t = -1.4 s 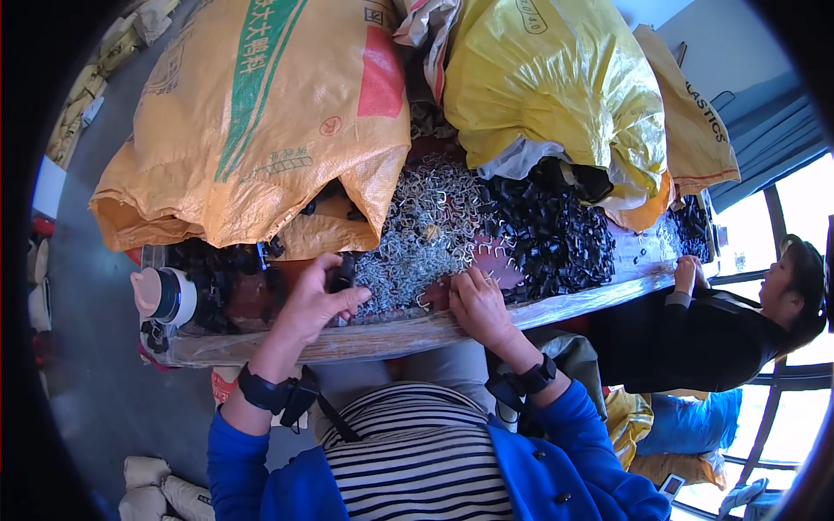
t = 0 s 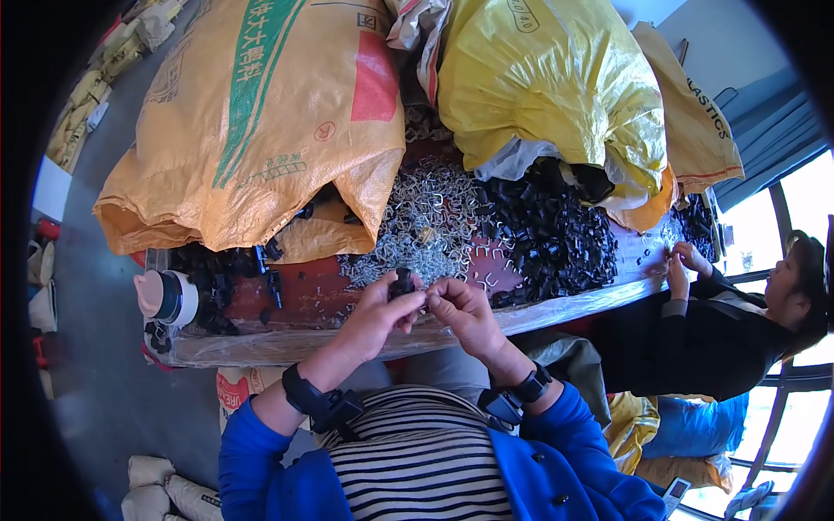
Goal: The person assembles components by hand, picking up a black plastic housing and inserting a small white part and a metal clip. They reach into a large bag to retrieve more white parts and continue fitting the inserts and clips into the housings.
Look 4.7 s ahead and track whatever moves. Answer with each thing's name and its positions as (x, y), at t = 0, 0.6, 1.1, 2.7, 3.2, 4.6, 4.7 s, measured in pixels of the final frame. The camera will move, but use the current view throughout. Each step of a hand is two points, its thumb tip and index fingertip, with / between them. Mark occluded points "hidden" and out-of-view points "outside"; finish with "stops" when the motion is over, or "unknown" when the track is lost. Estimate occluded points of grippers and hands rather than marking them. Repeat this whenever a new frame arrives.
black plastic housing: (403, 285) (422, 304) (428, 308) (418, 275) (415, 277) (432, 301) (429, 298)
left hand: (412, 289)/(419, 286) (410, 302)/(427, 294) (420, 313)/(435, 310) (402, 283)/(419, 277) (400, 285)/(417, 275) (422, 309)/(435, 309) (419, 309)/(433, 309)
right hand: (430, 299)/(428, 302) (431, 320)/(429, 312) (435, 323)/(440, 321) (443, 290)/(438, 297) (438, 292)/(434, 300) (441, 318)/(447, 313) (435, 315)/(441, 300)

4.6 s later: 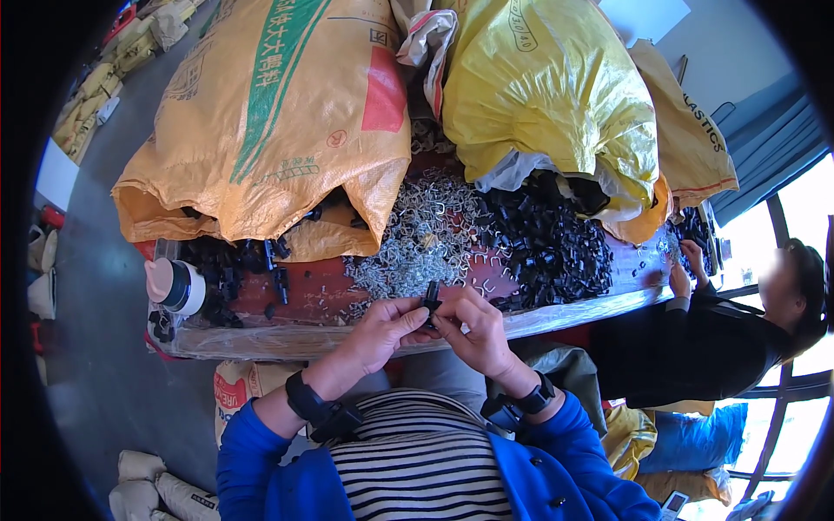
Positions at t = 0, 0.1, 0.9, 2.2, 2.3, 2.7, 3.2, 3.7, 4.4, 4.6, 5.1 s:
black plastic housing: (431, 302) (428, 299) (414, 284) (429, 297) (431, 299) (435, 300) (437, 299) (437, 304) (439, 296) stops
small white plastic insert: hidden hidden (447, 281) (429, 301) (431, 301) (441, 295) (440, 291) (441, 306) (449, 290) (453, 290) hidden
left hand: (422, 309)/(434, 311) (419, 310)/(432, 311) (405, 291)/(416, 288) (415, 299)/(428, 301) (417, 300)/(429, 302) (422, 294)/(434, 300) (425, 292)/(435, 302) (427, 301)/(434, 306) unknown
right hand: (440, 318)/(445, 313) (434, 316)/(440, 302) (447, 275)/(451, 272) (438, 296)/(437, 295) (441, 297)/(440, 298) (453, 292)/(449, 292) (453, 283)/(450, 286) (451, 297)/(451, 299) (473, 290)/(469, 284) (467, 291)/(465, 285) (444, 309)/(451, 303)

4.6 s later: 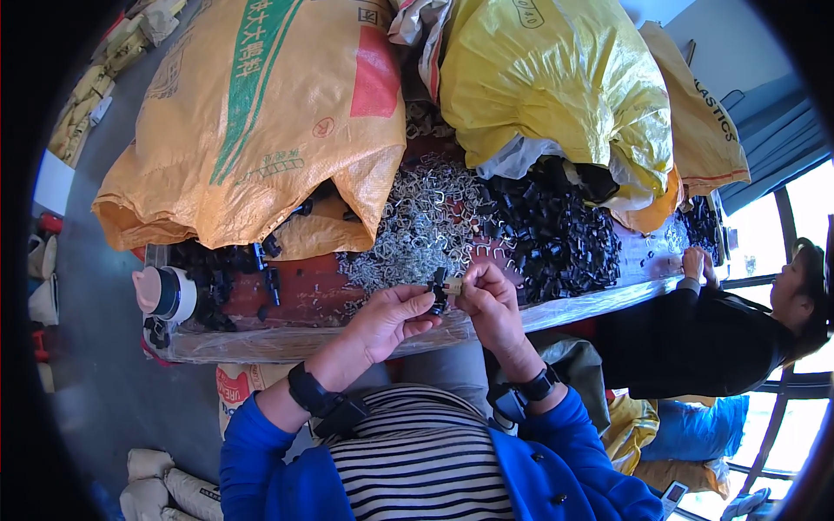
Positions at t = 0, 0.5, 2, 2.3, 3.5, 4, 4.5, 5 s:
black plastic housing: (438, 290) (435, 292) (429, 298) (427, 298) (425, 278) (429, 282) (435, 289) (440, 297)
small white plastic insert: (452, 287) hidden hidden hidden hidden (444, 293) (440, 302) (439, 308)
left hand: (424, 295)/(431, 293) (423, 297)/(430, 295) (418, 312)/(430, 308) (416, 311)/(428, 306) (418, 293)/(427, 281) (419, 297)/(428, 282) (424, 303)/(433, 292) (432, 308)/(438, 303)
right hand: (467, 288)/(466, 281) (444, 308)/(451, 301) (431, 322)/(440, 295) (432, 321)/(438, 292) (448, 284)/(440, 284) (456, 287)/(449, 284) (452, 298)/(450, 298) (457, 293)/(458, 288)

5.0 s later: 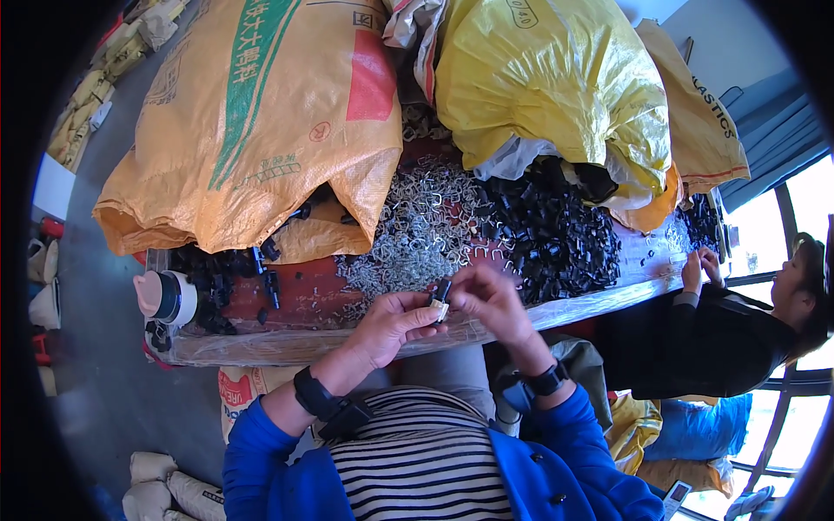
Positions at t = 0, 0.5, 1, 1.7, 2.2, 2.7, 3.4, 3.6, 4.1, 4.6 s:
black plastic housing: (440, 298) (429, 295) (446, 284) (452, 298) (440, 275) (441, 266) (426, 316) (422, 310) (438, 295) hidden
small white plastic insert: (439, 310) (429, 304) (444, 290) (439, 286) (435, 283) (436, 271) (437, 317) (436, 309) hidden hidden
small black plastic cap: hidden (499, 229) (456, 285) (460, 294) (450, 267) (450, 256) hidden hidden hidden hidden
long black plastic handle: hidden hidden hidden hidden hidden hidden (478, 321) (475, 317) (478, 328) (582, 341)
left hand: (432, 309)/(439, 304) (423, 304)/(430, 301) (437, 291)/(446, 285) (446, 290)/(460, 292) (426, 279)/(440, 287) (433, 272)/(440, 258) (443, 325)/(445, 307) (442, 321)/(441, 301) (457, 301)/(462, 279) (382, 292)/(381, 265)
right hand: (457, 295)/(458, 290) (496, 233)/(503, 225) (459, 296)/(457, 276) (460, 301)/(466, 275) (528, 229)/(538, 216) (559, 196)/(573, 179) (508, 303)/(481, 319) (499, 295)/(474, 323) (470, 349)/(458, 284) (597, 334)/(587, 306)

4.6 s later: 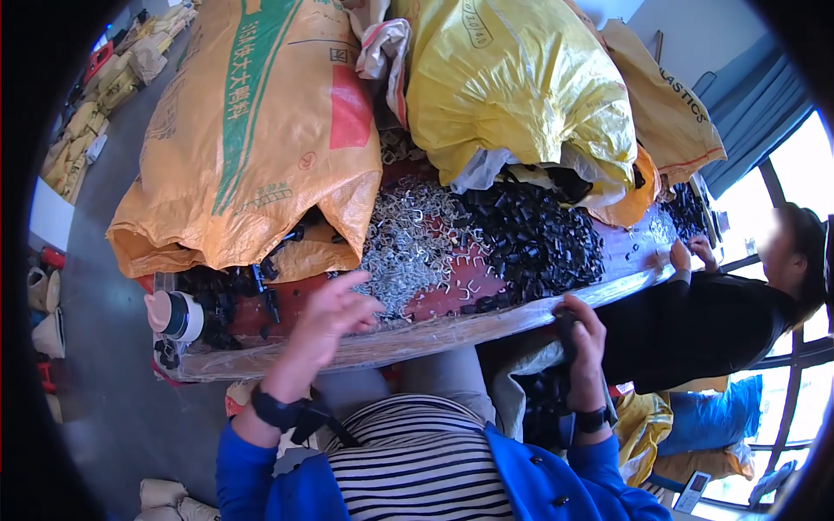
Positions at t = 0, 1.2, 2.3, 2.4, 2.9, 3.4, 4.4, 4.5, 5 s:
black plastic housing: hidden hidden (293, 300) (296, 311) (296, 300) (391, 294) (417, 310) (417, 312) (403, 308)
left hand: (369, 300)/(369, 278) (266, 290)/(259, 274) (292, 313)/(284, 292) (298, 326)/(291, 303) (305, 308)/(303, 292) (385, 305)/(397, 286) (403, 320)/(418, 312) (402, 319)/(417, 312) (390, 313)/(405, 310)
right hand: (578, 324)/(568, 300) (468, 292)/(468, 286) (428, 303)/(432, 296) (431, 301)/(434, 293) (432, 298)/(439, 296) (418, 313)/(422, 307) (421, 318)/(423, 311) (427, 309)/(428, 302) (457, 250)/(461, 245)

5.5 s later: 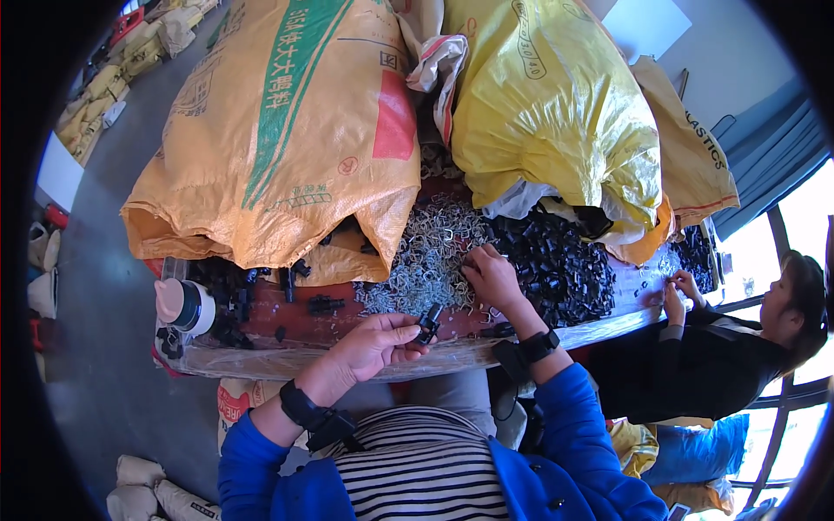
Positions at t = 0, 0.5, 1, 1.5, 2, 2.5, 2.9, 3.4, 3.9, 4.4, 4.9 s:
black plastic housing: (427, 324) (428, 324) (428, 317) (429, 305) (431, 302) (428, 301) (429, 305) (433, 314) (434, 319) (430, 315) (391, 294)
U-shaped metal clip: hidden hidden (463, 262) (467, 277) (448, 302) (441, 319) (442, 317) hidden hidden hidden hidden
left hand: (414, 328)/(427, 326) (415, 328)/(426, 325) (415, 323)/(424, 319) (415, 312)/(426, 307) (414, 311)/(429, 301) (411, 312)/(425, 302) (411, 315)/(426, 305) (416, 321)/(429, 312) (420, 326)/(430, 324) (418, 320)/(429, 317) (379, 302)/(391, 299)
right hand: (471, 265)/(477, 263) (468, 271)/(474, 266) (473, 270)/(470, 265) (471, 285)/(464, 277) (446, 317)/(440, 296) (451, 312)/(445, 308) (447, 319)/(446, 320) (442, 325)/(449, 327) (438, 335)/(446, 333) (437, 315)/(435, 298) (428, 186)/(425, 172)

